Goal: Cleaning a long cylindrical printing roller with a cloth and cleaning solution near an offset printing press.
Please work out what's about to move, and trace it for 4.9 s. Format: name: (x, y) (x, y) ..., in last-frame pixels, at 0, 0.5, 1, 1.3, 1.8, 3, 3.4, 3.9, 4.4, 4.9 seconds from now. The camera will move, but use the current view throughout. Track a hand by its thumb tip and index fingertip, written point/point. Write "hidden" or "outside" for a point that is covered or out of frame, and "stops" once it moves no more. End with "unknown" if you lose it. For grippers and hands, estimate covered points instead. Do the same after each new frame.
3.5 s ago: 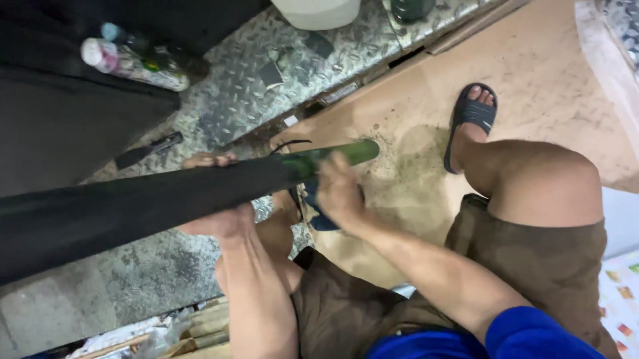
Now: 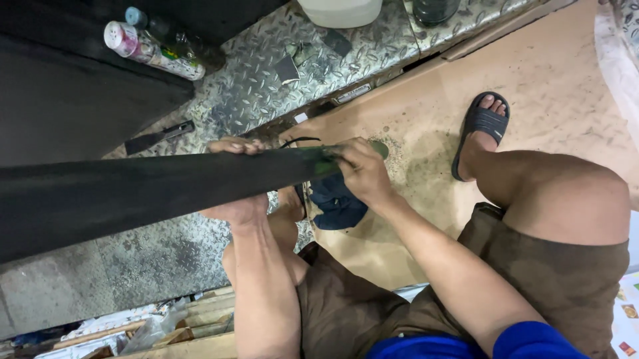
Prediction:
small worn dark abrasive piece: (334, 154) (324, 156) (326, 157) (323, 155) (356, 139) (347, 154) (338, 159) (297, 163) (326, 166) (354, 154)
right hand: (334, 158)/(328, 154) (321, 160)/(317, 156) (315, 163)/(314, 158) (318, 163)/(316, 157) (355, 147)/(360, 125) (344, 164)/(340, 160) (337, 164)/(334, 166) (320, 171)/(311, 172) (330, 172)/(323, 173) (354, 164)/(349, 161)

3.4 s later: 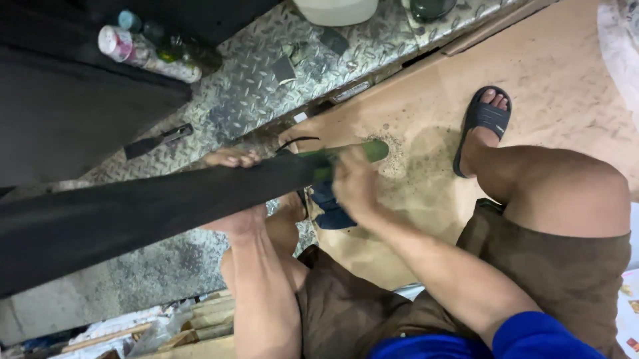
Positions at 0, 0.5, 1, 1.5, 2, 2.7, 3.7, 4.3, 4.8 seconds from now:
small worn dark abrasive piece: (334, 160) (293, 165) (322, 167) (351, 153) (345, 161) (334, 155) (315, 160) (358, 157) (341, 163)
right hand: (334, 165)/(331, 167) (317, 173)/(308, 174) (327, 173)/(320, 175) (351, 164)/(346, 161) (355, 165)/(352, 160) (336, 165)/(325, 156) (334, 170)/(328, 171) (356, 163)/(350, 160) (349, 170)/(341, 164)

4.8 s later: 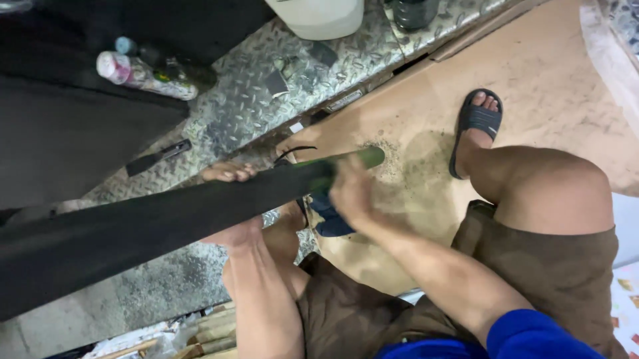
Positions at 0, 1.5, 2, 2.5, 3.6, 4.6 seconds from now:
small worn dark abrasive piece: (332, 169) (342, 165) (367, 161) (367, 145) (354, 69) (363, 100)
right hand: (341, 175)/(333, 169) (343, 169)/(336, 166) (365, 166)/(364, 158) (363, 148)/(363, 134) (365, 70)/(364, 66) (375, 106)/(366, 99)

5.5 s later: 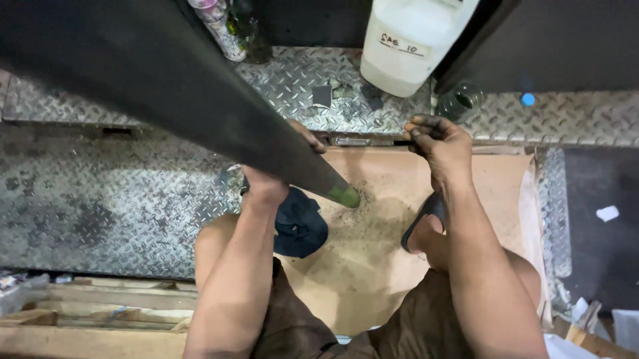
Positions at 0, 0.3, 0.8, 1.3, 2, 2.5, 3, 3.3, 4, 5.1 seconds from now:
long black roller with green end: (240, 125) (250, 110) (339, 109) (363, 146) (333, 81) (254, 103) (273, 97) (258, 97) (247, 107) (251, 106)
small worn dark abrasive piece: (416, 143) (418, 142) (398, 151) (389, 134) (379, 113) (380, 106) (382, 115) stops
dark square abrasive piece: (372, 97) (372, 97) (372, 97) (372, 97) (372, 97) (372, 97) (402, 103) (416, 95) (456, 91) (456, 84)
left hand: (281, 140)/(312, 143) (305, 149)/(315, 132) (306, 101)/(320, 81) (339, 101)/(353, 98) (294, 137)/(317, 105) (261, 137)/(298, 117) (262, 138)/(299, 116) (260, 137)/(298, 118) (246, 136)/(288, 122) (244, 129)/(292, 120)
right hand: (414, 133)/(418, 120) (418, 126)/(423, 121) (395, 142)/(395, 138) (397, 104)/(396, 97) (378, 125)/(388, 116) (377, 111)/(383, 103) (401, 108)/(402, 105) (418, 108)/(422, 105) (449, 103)/(462, 74) (455, 94)/(481, 59)

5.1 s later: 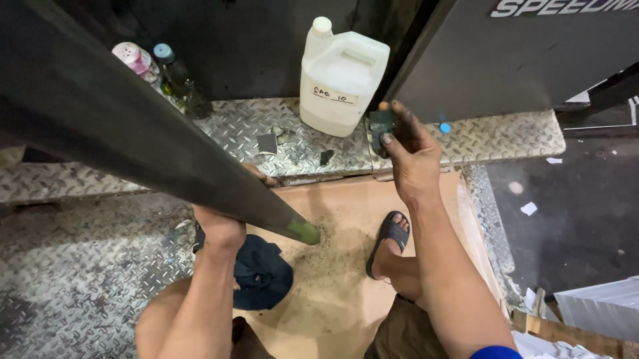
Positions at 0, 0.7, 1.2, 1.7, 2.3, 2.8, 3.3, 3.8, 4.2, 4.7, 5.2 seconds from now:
long black roller with green end: (195, 170) (202, 179) (199, 180) (202, 180) (204, 180) (201, 178) (207, 181) (209, 178) (223, 188) (242, 200) (242, 197)
dark square abrasive piece: (381, 131) (384, 154) (380, 142) (380, 139) (382, 135) (395, 131) (393, 131) (395, 127) (407, 153) (325, 218) (310, 223)
left hand: (190, 193)/(239, 177) (192, 195)/(248, 182) (188, 191)/(249, 181) (198, 187)/(257, 181) (194, 186)/(256, 181) (189, 186)/(252, 183) (220, 182)/(266, 181) (221, 188)/(269, 177) (178, 216)/(251, 186) (191, 204)/(252, 176) (188, 207)/(249, 175)
right hand: (383, 139)/(397, 110) (392, 154)/(436, 148) (376, 144)/(388, 133) (375, 144)/(386, 126) (385, 137)/(395, 129) (394, 134)/(399, 127) (410, 142)/(406, 134) (415, 144)/(405, 135) (392, 159)/(395, 150) (324, 224)/(329, 218) (308, 227)/(308, 225)

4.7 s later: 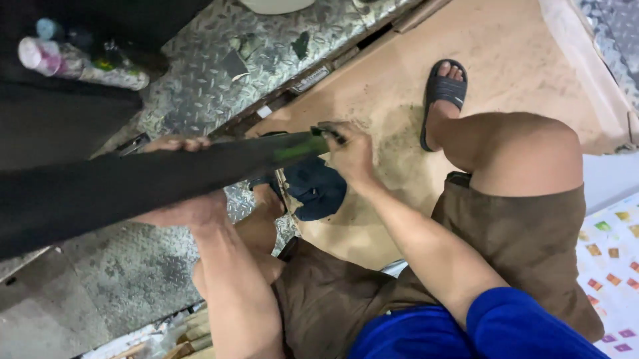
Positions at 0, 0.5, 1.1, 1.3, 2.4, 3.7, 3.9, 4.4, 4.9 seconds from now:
long black roller with green end: (175, 177) (174, 172) (167, 184) (166, 180) (164, 182) (153, 184) (154, 191) (152, 186) (153, 192)
dark square abrasive piece: (321, 132) (301, 147) (284, 155) (310, 147) (299, 167) (301, 151) (288, 156) stops
left hand: (121, 207)/(169, 147) (120, 210)/(165, 147) (118, 219)/(152, 155) (117, 223)/(145, 157) (118, 228)/(162, 156) (119, 233)/(156, 165) (118, 235)/(148, 170) (117, 232)/(160, 163) (116, 234)/(163, 160)
right hand: (323, 138)/(325, 129) (302, 151)/(299, 150) (293, 159)/(294, 161) (306, 156)/(307, 160) (299, 160)/(306, 165) (297, 160)/(298, 162) (288, 165)/(285, 164) (292, 160)/(291, 159) (286, 161)/(283, 163)

